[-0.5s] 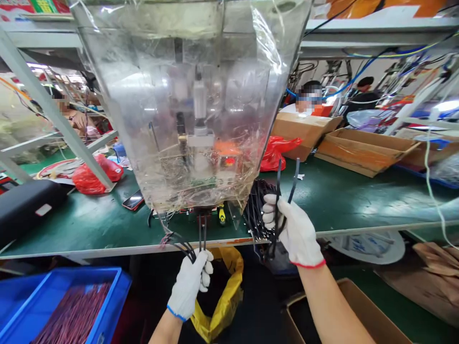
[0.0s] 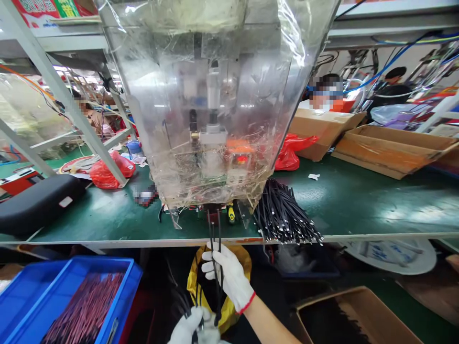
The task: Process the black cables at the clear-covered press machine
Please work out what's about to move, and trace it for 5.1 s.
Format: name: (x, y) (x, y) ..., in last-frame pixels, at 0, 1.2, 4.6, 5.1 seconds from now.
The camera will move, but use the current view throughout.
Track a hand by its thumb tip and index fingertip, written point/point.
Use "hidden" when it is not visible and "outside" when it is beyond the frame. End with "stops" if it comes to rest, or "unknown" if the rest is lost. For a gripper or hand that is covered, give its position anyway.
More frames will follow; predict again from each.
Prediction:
bundle of black cables with stripped pink ends: (184, 304) (184, 279) (193, 292) hidden
pair of black cables: (199, 298) (198, 283) (215, 290) hidden
pair of black cables: (216, 258) (213, 241) (211, 236) (211, 236)
left hand: (203, 300)/(205, 308) (198, 270)/(202, 268) (214, 311)/(213, 323) unknown
right hand: (214, 249)/(210, 244) (209, 217)/(207, 226) (222, 255)/(214, 267) unknown

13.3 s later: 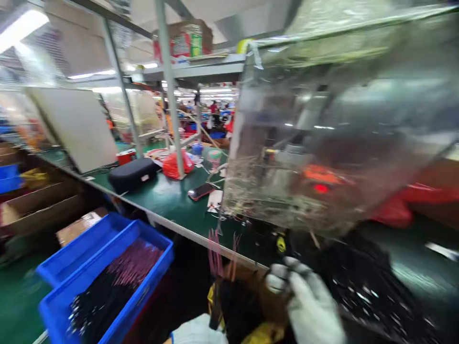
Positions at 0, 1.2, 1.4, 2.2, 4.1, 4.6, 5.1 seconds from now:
bundle of black cables with stripped pink ends: (221, 301) (214, 285) (216, 285) (212, 304) hidden hidden hidden
pair of black cables: hidden (214, 270) (215, 270) (237, 307) hidden hidden hidden
left hand: (233, 336)/(223, 337) (235, 296)/(234, 296) (236, 297)/(236, 299) (224, 335)/(224, 340) unknown

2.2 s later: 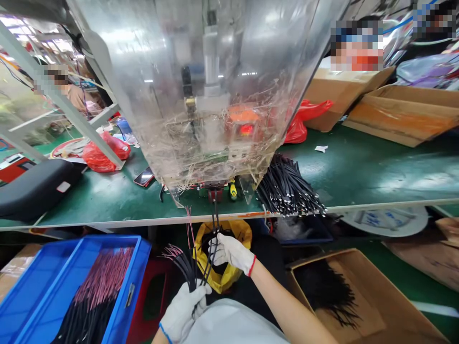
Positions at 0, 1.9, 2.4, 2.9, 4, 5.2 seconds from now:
pair of black cables: (215, 216) (215, 216) (215, 216) (215, 216) (203, 265) (206, 249)
pair of black cables: hidden hidden hidden hidden (219, 233) (214, 218)

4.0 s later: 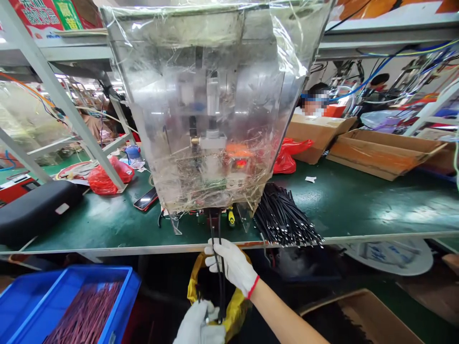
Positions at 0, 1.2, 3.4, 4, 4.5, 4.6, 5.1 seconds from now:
pair of black cables: (200, 304) (204, 283) hidden (199, 247) (192, 258) (187, 271) (192, 292)
pair of black cables: (218, 263) (213, 246) (211, 241) (212, 233) (208, 240) (208, 259) (204, 302)
pair of black cables: hidden hidden hidden hidden (286, 211) (256, 246) (218, 262)
left hand: (208, 294)/(212, 299) (209, 281)/(211, 281) unknown
right hand: (214, 243)/(211, 241) (211, 218)/(209, 229) (244, 252)/(245, 255) (276, 189)/(282, 191) (283, 211)/(275, 203) (254, 233)/(248, 224) (212, 240)/(210, 236)

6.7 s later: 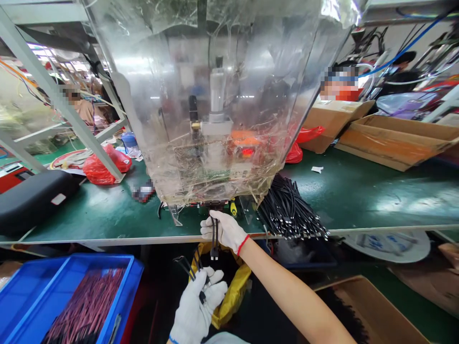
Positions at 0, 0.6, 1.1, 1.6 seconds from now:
pair of black cables: (189, 272) (195, 283) (198, 281) (200, 279)
pair of black cables: (202, 279) (214, 278) (216, 281) (217, 275)
left hand: (206, 271)/(209, 272) (210, 305)/(213, 316) (210, 302)/(213, 313) (214, 297)/(215, 309)
right hand: (211, 211)/(208, 222) (222, 251)/(219, 255) (222, 255)/(215, 264) (225, 250)/(220, 259)

